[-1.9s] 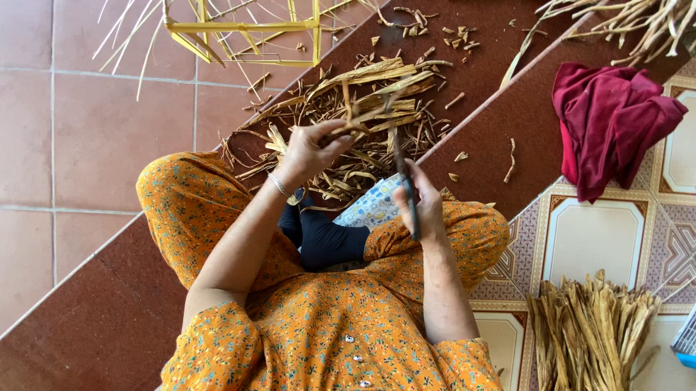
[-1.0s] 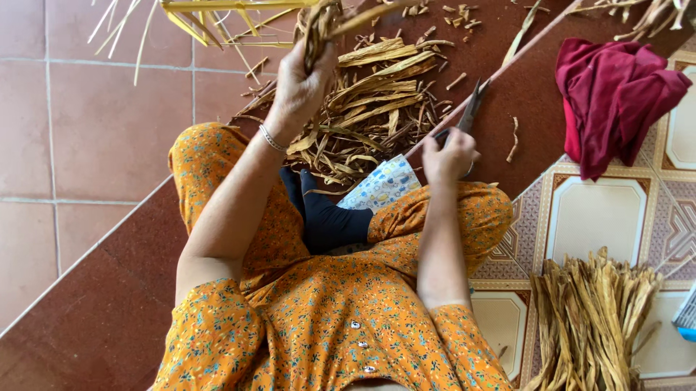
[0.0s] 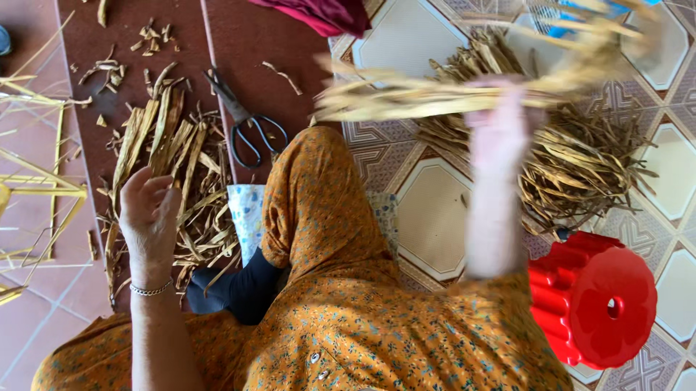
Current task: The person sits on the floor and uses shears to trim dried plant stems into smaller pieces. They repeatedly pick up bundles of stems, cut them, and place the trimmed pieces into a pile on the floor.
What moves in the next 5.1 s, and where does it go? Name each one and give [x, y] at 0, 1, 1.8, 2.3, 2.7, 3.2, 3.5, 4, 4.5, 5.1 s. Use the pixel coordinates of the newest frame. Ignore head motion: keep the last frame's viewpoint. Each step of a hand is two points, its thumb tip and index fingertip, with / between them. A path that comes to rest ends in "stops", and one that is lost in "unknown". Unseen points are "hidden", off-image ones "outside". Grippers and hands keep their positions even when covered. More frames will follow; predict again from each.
bundle of dried plant stems: [478, 96] [507, 96] hidden hidden hidden hidden hidden hidden hidden hidden
bundle of dried plant stems: hidden hidden hidden [174, 195] [203, 178] [197, 152] [159, 159] [163, 160] [168, 172] [175, 165]
left hand: [177, 194]/[149, 170] [128, 220]/[123, 216] [191, 218]/[181, 201] [179, 223]/[179, 218] [230, 217]/[228, 211] [213, 247]/[228, 251] [144, 244]/[136, 241] [118, 241]/[120, 236] [212, 224]/[206, 215] [199, 243]/[174, 227]
right hand: [523, 91]/[490, 93] [582, 118]/[579, 126] [183, 141]/[187, 146] [168, 171]/[191, 177] [170, 148]/[168, 150] [157, 103]/[156, 112] [133, 150]/[139, 147] [142, 157]/[149, 157] [171, 155]/[165, 168] [156, 133]/[147, 138]

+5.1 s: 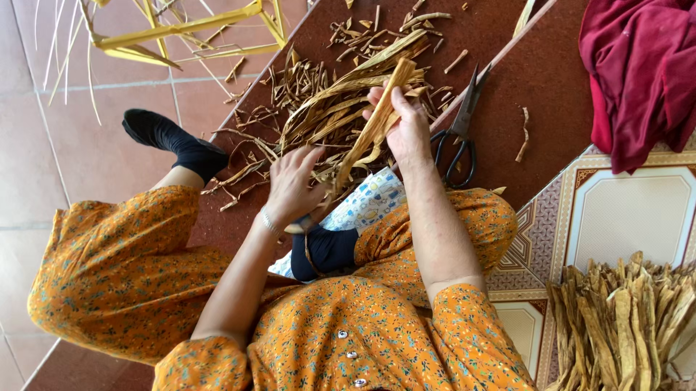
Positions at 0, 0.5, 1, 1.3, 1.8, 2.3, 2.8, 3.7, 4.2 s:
bundle of dried plant stems: [375, 122] [421, 133] [413, 138] [394, 104] [399, 141] [376, 150] [372, 153] [332, 162] [350, 156]
left hand: [319, 184]/[318, 154] [340, 102]/[336, 66] [348, 95]/[348, 96] [365, 145]/[366, 124] [371, 180]/[359, 151] [362, 153]/[369, 144] [378, 189]/[387, 164] [346, 168]/[354, 160] [372, 171]/[372, 159]
right hand: [397, 90]/[384, 83] [435, 97]/[437, 95] [433, 100]/[418, 101] [422, 100]/[392, 94] [411, 133]/[404, 114] [393, 154]/[374, 127] [391, 182]/[393, 90] [449, 123]/[459, 119] [401, 141]/[404, 139]

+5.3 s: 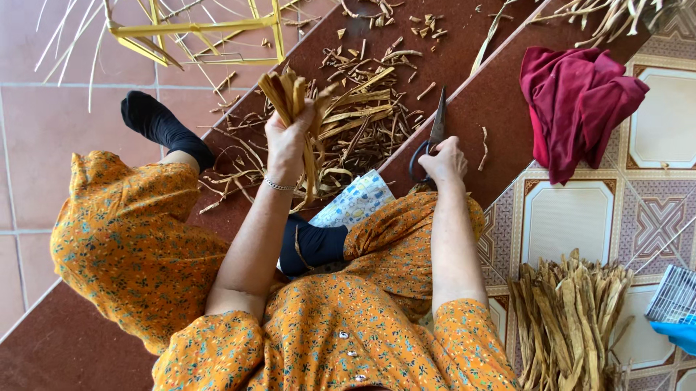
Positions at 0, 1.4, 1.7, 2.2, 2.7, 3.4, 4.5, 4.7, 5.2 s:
black-handled metal shears: [436, 137] [359, 153] [368, 150] [353, 158] [361, 156] [362, 157] [369, 156] [371, 152] [362, 160]
bundle of dried plant stems: [296, 114] [310, 116] [314, 114] [323, 109] [312, 117] [317, 120] [322, 119] stops
left hand: [311, 107]/[312, 105] [323, 109]/[326, 105] [330, 112]/[330, 98] [335, 118]/[326, 81] [330, 115]/[322, 94] [339, 124]/[325, 106] [341, 123]/[340, 114] [340, 124]/[342, 116] [332, 127]/[339, 108]
right hand: [426, 159]/[442, 147] [354, 174]/[354, 156] [363, 176]/[361, 150] [349, 178]/[357, 155] [363, 179]/[357, 153] [359, 177]/[358, 153] [364, 171]/[357, 160] [367, 179]/[368, 150] [363, 181]/[356, 161]

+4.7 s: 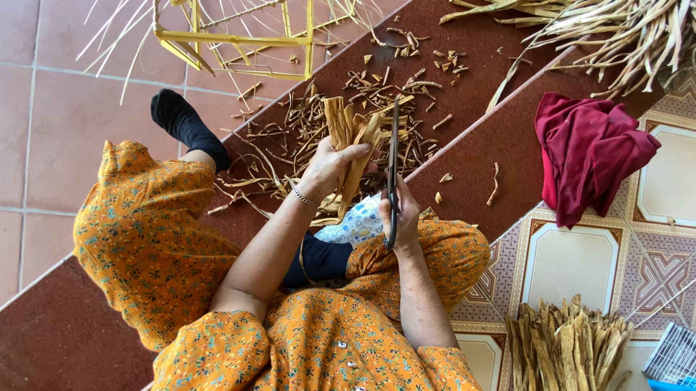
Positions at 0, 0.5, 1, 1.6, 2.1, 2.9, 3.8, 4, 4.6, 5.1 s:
black-handled metal shears: [393, 176] [382, 182] [383, 182] [384, 182] [389, 181] [385, 184] [384, 184] [393, 181] [374, 189] [382, 182]
left hand: [365, 146]/[368, 139] [358, 148]/[366, 131] [361, 140]/[361, 128] [363, 141]/[366, 135] [365, 141]/[368, 146] [373, 157]/[359, 116] [366, 147]/[367, 145] [365, 145]/[367, 141] [359, 153]/[349, 107] [363, 142]/[360, 137]
right hand: [385, 201]/[388, 174] [380, 203]/[375, 182] [377, 205]/[380, 174] [377, 204]/[381, 175] [381, 210]/[384, 176] [382, 207]/[372, 184] [376, 204]/[379, 180] [381, 201]/[381, 181] [364, 206]/[376, 176] [374, 207]/[369, 188]

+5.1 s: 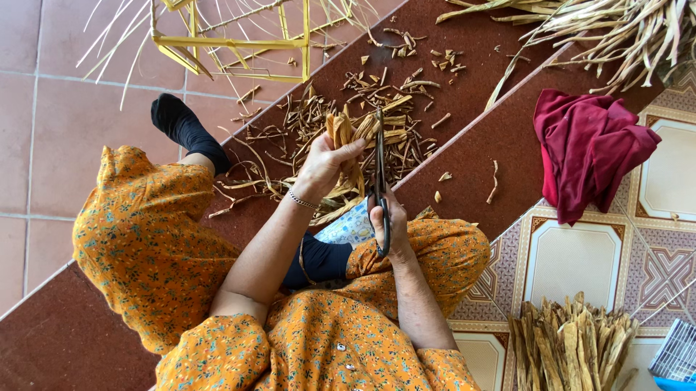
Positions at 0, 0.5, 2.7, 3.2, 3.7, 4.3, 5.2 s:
black-handled metal shears: [381, 182] [378, 183] [464, 198] [464, 198] [464, 198] [464, 198] [459, 174]
bundle of dried plant stems: [348, 141] [351, 143] hidden hidden [272, 88] [341, 162] [356, 134]
right hand: [374, 208]/[369, 188] [375, 205]/[373, 181] [346, 192]/[354, 165] [308, 191]/[342, 94] [409, 179]/[398, 169] [431, 162]/[431, 157] [446, 194]/[466, 189]

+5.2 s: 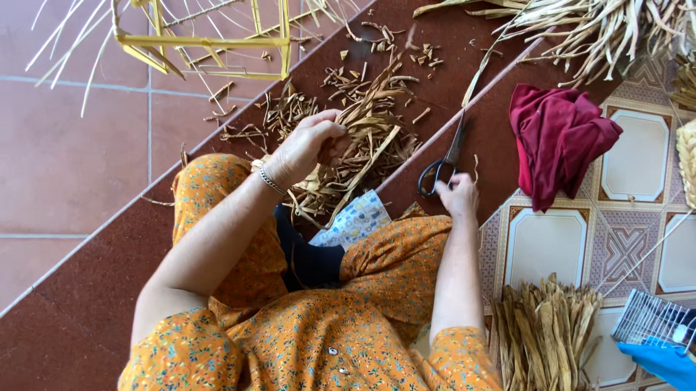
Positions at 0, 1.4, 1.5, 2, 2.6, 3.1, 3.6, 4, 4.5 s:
black-handled metal shears: [450, 159] [393, 180] [391, 183] [379, 192] [410, 161] [409, 189] [409, 171] [393, 206] [374, 198]
bundle of dried plant stems: [353, 119] [337, 117] [336, 117] [331, 121] [338, 128] [331, 124] [331, 120] [321, 118] [322, 121]
left hand: [340, 130]/[337, 135] [334, 123]/[330, 128] [334, 124]/[328, 132] [332, 120]/[326, 132] [340, 133]/[338, 140] [331, 124]/[331, 132] [326, 120]/[332, 127] [320, 113]/[327, 117] [317, 115]/[325, 117]
right hand: [435, 181]/[454, 175] [391, 210]/[380, 173] [390, 212]/[379, 175] [374, 218]/[368, 189] [399, 193]/[392, 155] [406, 228]/[382, 191] [405, 192]/[379, 174] [400, 243]/[371, 208] [373, 230]/[352, 197]

